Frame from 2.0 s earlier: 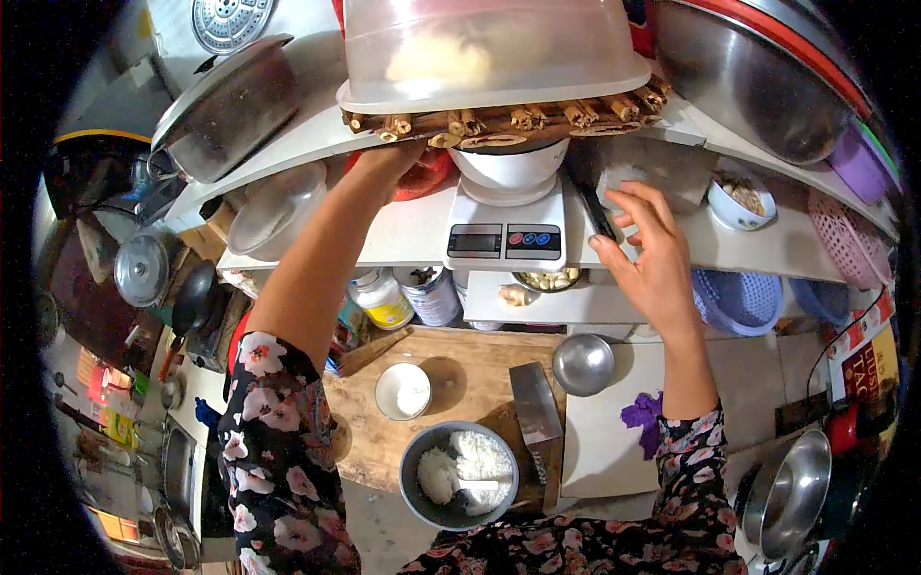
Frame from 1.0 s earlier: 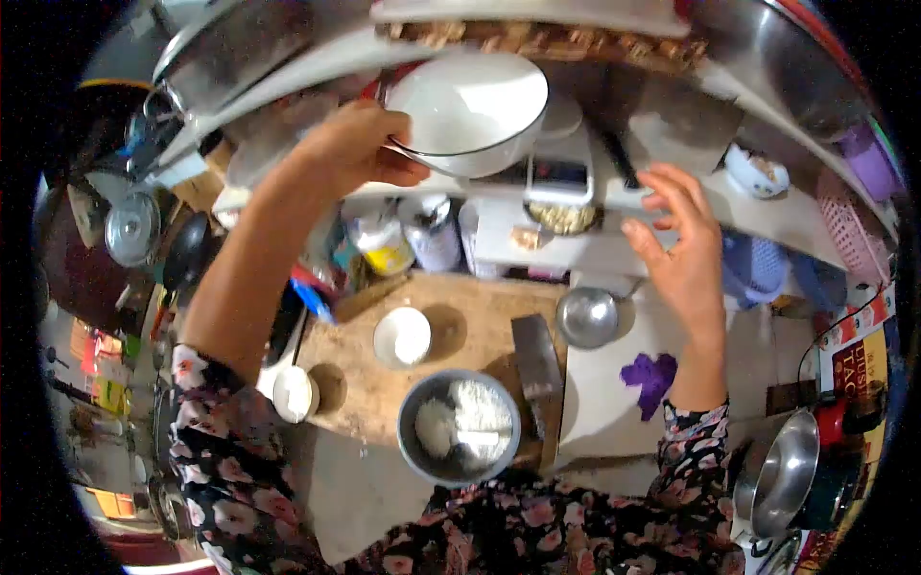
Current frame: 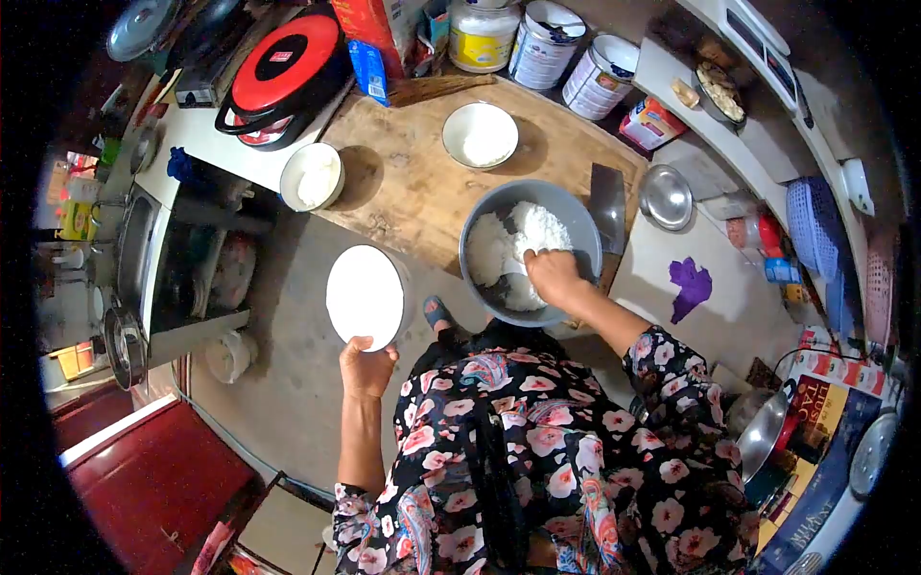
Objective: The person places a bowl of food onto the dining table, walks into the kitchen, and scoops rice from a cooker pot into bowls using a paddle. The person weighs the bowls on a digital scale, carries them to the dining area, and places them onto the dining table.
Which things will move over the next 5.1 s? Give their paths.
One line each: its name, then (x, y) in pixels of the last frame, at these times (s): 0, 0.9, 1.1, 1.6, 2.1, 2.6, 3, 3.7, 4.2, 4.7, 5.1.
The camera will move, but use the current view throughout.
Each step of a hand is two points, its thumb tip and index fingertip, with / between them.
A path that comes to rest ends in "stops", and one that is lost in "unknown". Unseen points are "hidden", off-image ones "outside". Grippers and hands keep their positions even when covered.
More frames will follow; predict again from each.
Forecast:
white bowl with dark rim: (367, 298) (419, 249) (409, 247) (457, 238) (500, 244) (478, 214) outside (780, 8) (799, 22) stops
white plastic rice paddle: (514, 260) (523, 257) (528, 250) (576, 229) (550, 248) (632, 241) (651, 253) (662, 229) (662, 220) (641, 201) (640, 199)
left hand: (369, 340)/(374, 314) (415, 287)/(428, 262) (402, 279)/(406, 258) (419, 258)/(415, 247) (456, 261)/(463, 244) (424, 219)/(450, 207) unknown
right hand: (540, 271)/(539, 262) (543, 264)/(544, 255) (554, 260)/(555, 252) (614, 250)/(618, 243) (603, 278)/(596, 261) (657, 296)/(658, 280) (668, 295)/(666, 281) (678, 274)/(675, 264) (682, 264)/(678, 255) (671, 243)/(665, 228) (670, 240)/(664, 226)

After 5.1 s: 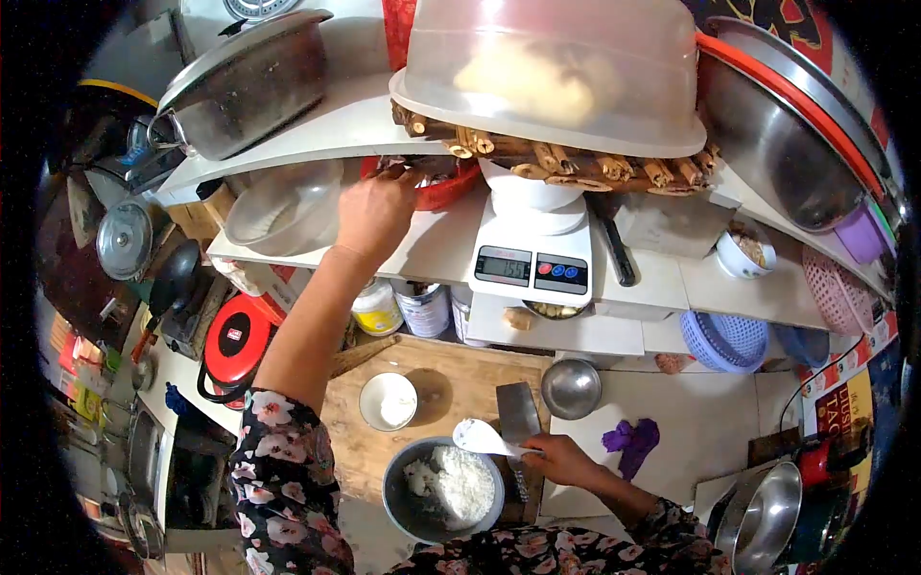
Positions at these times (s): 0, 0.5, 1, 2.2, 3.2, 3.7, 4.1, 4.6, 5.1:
white bowl with dark rim: (534, 188) (534, 188) (534, 188) (547, 194) (298, 432) (325, 480) (335, 475) stops
white plastic rice paddle: (486, 440) (481, 439) (486, 439) (483, 469) (467, 495) (437, 502) (446, 508) (448, 493) (450, 501)
left hand: (404, 196)/(416, 178) (390, 201)/(395, 173) (373, 319)/(378, 299) (502, 143)/(511, 162) (266, 467)/(267, 415) (320, 501)/(309, 482) (334, 498)/(319, 481) (339, 530)/(332, 522) (337, 537)/(329, 530)
right hand: (526, 460)/(522, 448) (521, 460)/(521, 447) (525, 455)/(521, 446) (525, 479)/(523, 475) (491, 504)/(489, 494) (473, 511)/(464, 501) (481, 517)/(472, 509) (468, 512)/(471, 511) (551, 338)/(579, 294)

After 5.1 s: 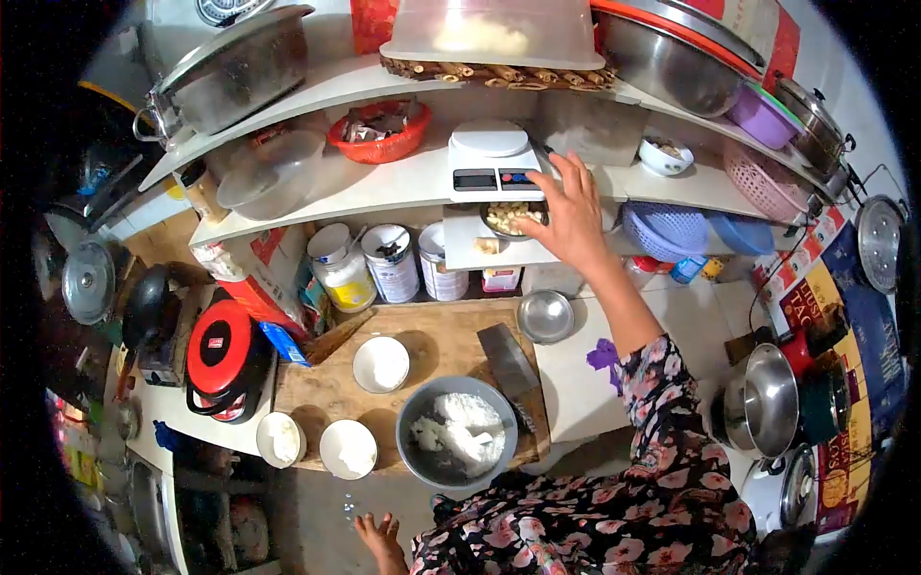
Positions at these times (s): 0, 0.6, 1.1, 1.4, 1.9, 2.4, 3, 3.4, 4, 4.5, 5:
white bowl with dark rim: (348, 448) (348, 448) (348, 448) (348, 448) (348, 448) (348, 445) (354, 470) (350, 455) (327, 442) stops
white bowl with dark rim: (380, 364) (380, 364) (380, 364) (380, 364) (380, 364) (380, 364) (380, 364) (380, 364) (380, 364) (373, 378) (355, 435)
white plastic rice paddle: (466, 441) (466, 441) (466, 441) (466, 441) (466, 441) (466, 441) (466, 441) (466, 441) (455, 432) (460, 428) (440, 428)
left hand: (367, 516)/(356, 515) (373, 523)/(364, 523) (369, 525)/(360, 523) (369, 524)/(360, 521) (357, 490)/(360, 488) (345, 459)/(356, 458) (345, 487)/(361, 482) (345, 475)/(356, 468) (371, 405)/(380, 411) (375, 407)/(361, 391) (357, 460)/(362, 444)
right hand: (524, 221)/(537, 180) (505, 202)/(513, 178) (506, 207)/(514, 174) (518, 248)/(526, 209) (521, 381)/(519, 363) (526, 422)/(525, 405) (507, 432)/(508, 419) (483, 409)/(478, 390) (478, 440)/(479, 439) (489, 426)/(484, 421) (457, 424)/(458, 420)

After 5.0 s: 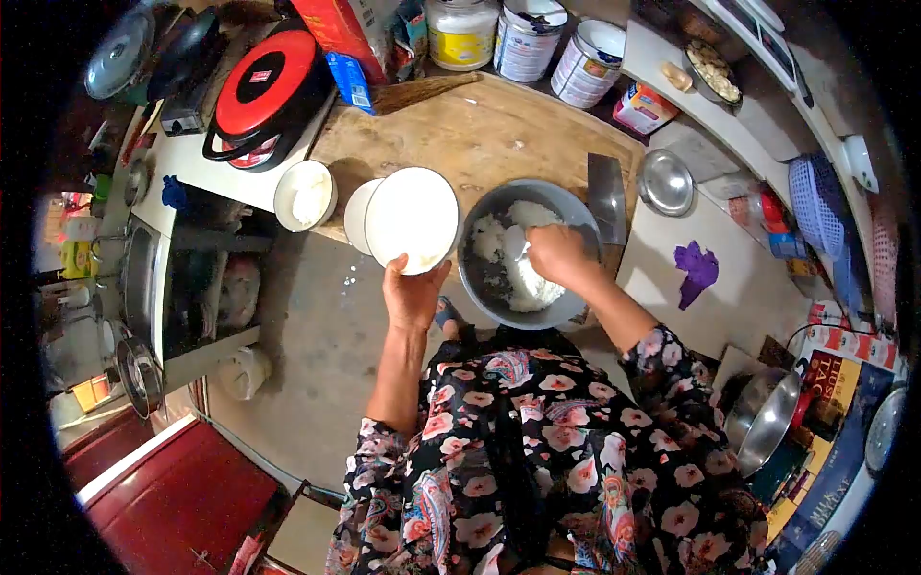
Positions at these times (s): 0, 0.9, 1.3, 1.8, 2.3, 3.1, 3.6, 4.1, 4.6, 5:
white bowl with dark rim: (413, 220) (409, 230) (483, 256) (484, 262) (434, 255) (422, 233) (423, 232) (422, 231) (414, 234) (408, 240)
white plastic rice paddle: (517, 246) (536, 246) (520, 235) (550, 260) (557, 256) (514, 230) (504, 239) (496, 251) (494, 245) (537, 236)
left hand: (406, 256)/(414, 233) (380, 257)/(380, 244) (443, 275)/(439, 257) (443, 281)/(446, 259) (395, 285)/(415, 265) (391, 270)/(414, 243) (390, 267)/(416, 240) (389, 266)/(418, 242) (384, 268)/(409, 243) (381, 271)/(385, 258)
right hand: (537, 251)/(539, 246) (577, 259)/(566, 245) (585, 269)/(564, 250) (607, 298)/(594, 275) (589, 280)/(585, 255) (530, 238)/(525, 224) (532, 259)/(526, 242) (523, 262)/(517, 245) (527, 258)/(520, 249) (579, 262)/(568, 248)

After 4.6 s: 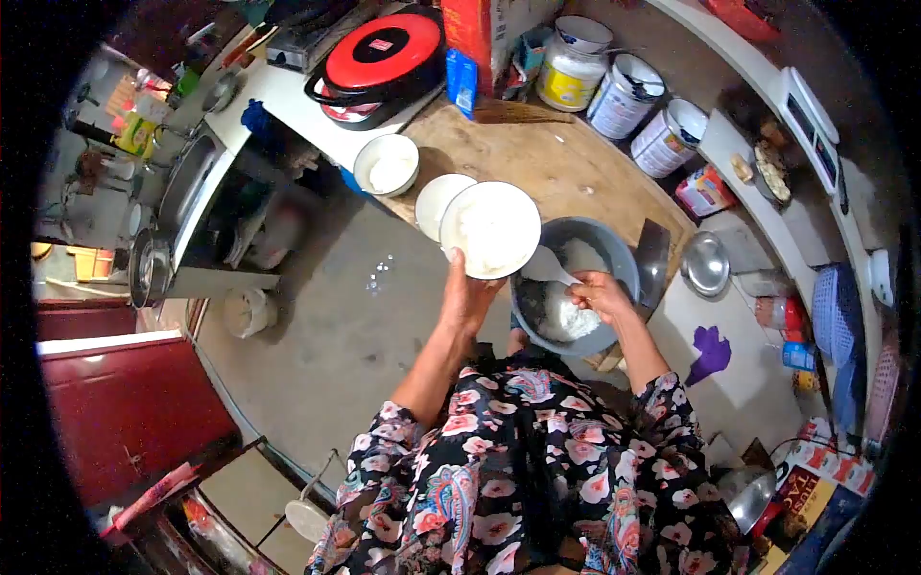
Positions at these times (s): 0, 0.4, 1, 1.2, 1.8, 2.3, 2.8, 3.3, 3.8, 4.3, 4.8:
white bowl with dark rim: (489, 230) (485, 232) (535, 258) (531, 256) (514, 253) (471, 251) (485, 232) (501, 229) (494, 226) (452, 240) (407, 277)
white plastic rice paddle: (548, 269) (593, 266) (583, 263) (593, 268) (621, 274) (603, 284) (596, 279) (577, 277) (543, 282) (589, 264) (441, 143)
left hand: (454, 249)/(480, 237) (454, 248)/(457, 241) (497, 265)/(502, 255) (493, 266)/(499, 255) (473, 268)/(492, 257) (435, 270)/(460, 259) (447, 251)/(472, 236) (462, 243)/(485, 233) (457, 240)/(481, 230) (419, 260)/(439, 249) (382, 303)/(399, 292)
right hand: (574, 289)/(569, 280) (623, 300)/(616, 286) (613, 309)/(605, 290) (617, 313)/(613, 292) (647, 320)/(643, 301) (624, 306)/(624, 294) (613, 288)/(613, 277) (587, 282)/(587, 274) (574, 294)/(566, 284) (627, 280)/(618, 268) (468, 164)/(459, 147)

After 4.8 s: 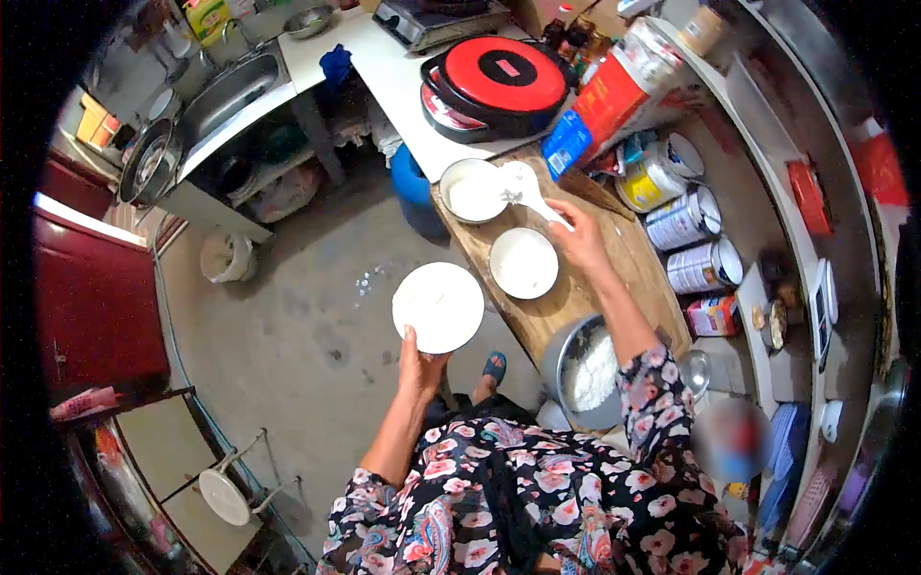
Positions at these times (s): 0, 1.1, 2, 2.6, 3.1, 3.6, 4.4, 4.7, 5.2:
white bowl with dark rim: (524, 263) (524, 263) (524, 263) (537, 276) (551, 175) (527, 179) (143, 303) (109, 298) (85, 242)
white bowl with dark rim: (437, 308) (510, 297) (450, 324) (421, 224) (407, 166) (387, 189) (121, 389) (96, 382) (66, 309)
white bowl with dark rim: (473, 191) (473, 191) (473, 191) (473, 191) (483, 197) (460, 219) (133, 372) (101, 351) (72, 283)
white plastic rice paddle: (530, 193) (669, 314) (617, 357) (610, 383) hidden hidden hidden hidden hidden
left hand: (407, 327)/(419, 317) (487, 306)/(491, 298) (430, 336)/(443, 332) (411, 246)/(420, 238) (398, 182)/(406, 183) (382, 214)/(393, 205) (123, 410)/(131, 392) (93, 394)/(100, 381) (65, 322)/(72, 311)
right hand: (552, 227)/(547, 206) (679, 356)/(677, 337) (619, 372)/(623, 355) (559, 286)/(550, 284) (538, 208)/(531, 208) (513, 213)/(490, 209) (159, 328)/(162, 329) (112, 317)/(115, 323) (90, 259)/(93, 264)

